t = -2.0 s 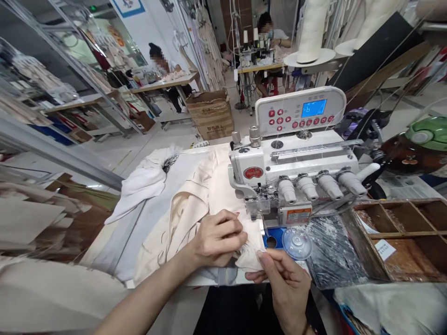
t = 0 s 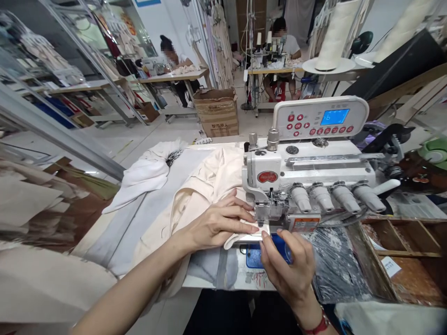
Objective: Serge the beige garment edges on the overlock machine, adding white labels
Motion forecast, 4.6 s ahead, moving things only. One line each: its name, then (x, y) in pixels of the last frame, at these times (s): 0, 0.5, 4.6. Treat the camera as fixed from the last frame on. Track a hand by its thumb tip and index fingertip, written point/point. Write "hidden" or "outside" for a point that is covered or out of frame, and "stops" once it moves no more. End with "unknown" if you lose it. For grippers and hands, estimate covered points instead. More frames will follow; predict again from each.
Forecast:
beige garment: (203, 195) (189, 200) hidden
left hand: (241, 226)/(256, 235) (235, 200)/(249, 208) (172, 212)/(170, 182)
right hand: (267, 243)/(262, 238) (270, 251)/(262, 248) (247, 278)/(256, 285)

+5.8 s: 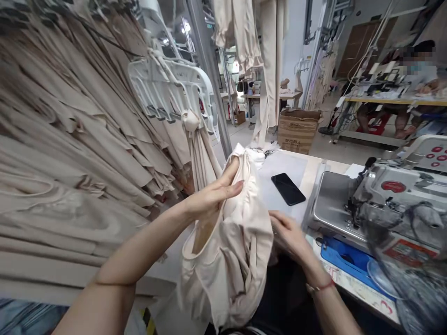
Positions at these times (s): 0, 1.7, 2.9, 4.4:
beige garment: (230, 242) (288, 290) (306, 276) (323, 258)
left hand: (242, 183)/(246, 156) (301, 220)/(304, 230) (323, 220)/(324, 227) (338, 203)/(346, 208)

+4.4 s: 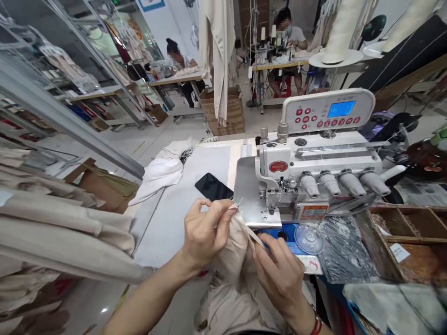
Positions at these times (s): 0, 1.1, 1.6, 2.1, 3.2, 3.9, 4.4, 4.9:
beige garment: (234, 279) (243, 281) (259, 284) (254, 265) (253, 248) (252, 236) (251, 228) (255, 245)
left hand: (230, 205)/(238, 207) (256, 231)/(268, 217) (272, 226)/(279, 212) (259, 207)/(265, 203) unknown
right hand: (260, 248)/(252, 247) (258, 287)/(266, 314) (278, 282)/(276, 299) (276, 269)/(270, 284) (271, 243)/(272, 260) unknown

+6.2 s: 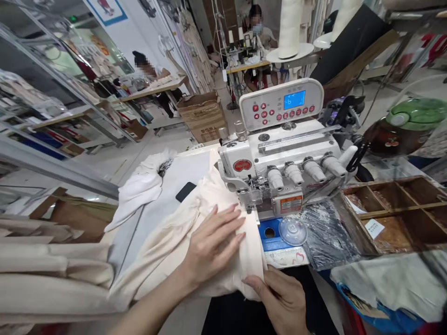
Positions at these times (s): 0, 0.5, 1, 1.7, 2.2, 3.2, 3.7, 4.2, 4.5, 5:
beige garment: (196, 242) (202, 235) (212, 239) (197, 225) (194, 214) (183, 296) (155, 286) (136, 280) (149, 257) (154, 248)
left hand: (231, 220)/(240, 213) (222, 239)/(219, 228) (191, 203)/(184, 223) (234, 216)/(245, 210) (243, 225)/(252, 219) (237, 233)/(265, 220) unknown
right hand: (245, 276)/(250, 300) (249, 272)/(257, 299) (243, 280)/(250, 312) (244, 244)/(241, 254) (243, 229)/(231, 251) (236, 249)/(238, 228) unknown

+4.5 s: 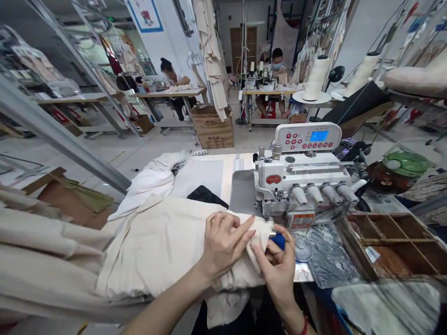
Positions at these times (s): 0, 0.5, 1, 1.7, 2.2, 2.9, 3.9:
beige garment: (178, 251) (185, 243) (186, 244) (186, 244) (188, 240) (187, 242) (188, 238)
left hand: (247, 230)/(253, 218) (251, 219)/(252, 223) (253, 222)/(242, 222) (250, 214)/(243, 216) (246, 208)/(244, 213) (238, 215)/(238, 214) (248, 212)/(245, 202)
right hand: (257, 243)/(273, 228) (253, 250)/(259, 256) (251, 250)/(260, 254) (248, 261)/(251, 263) (252, 264)/(260, 269) (243, 262)/(245, 265) (248, 264)/(251, 287)

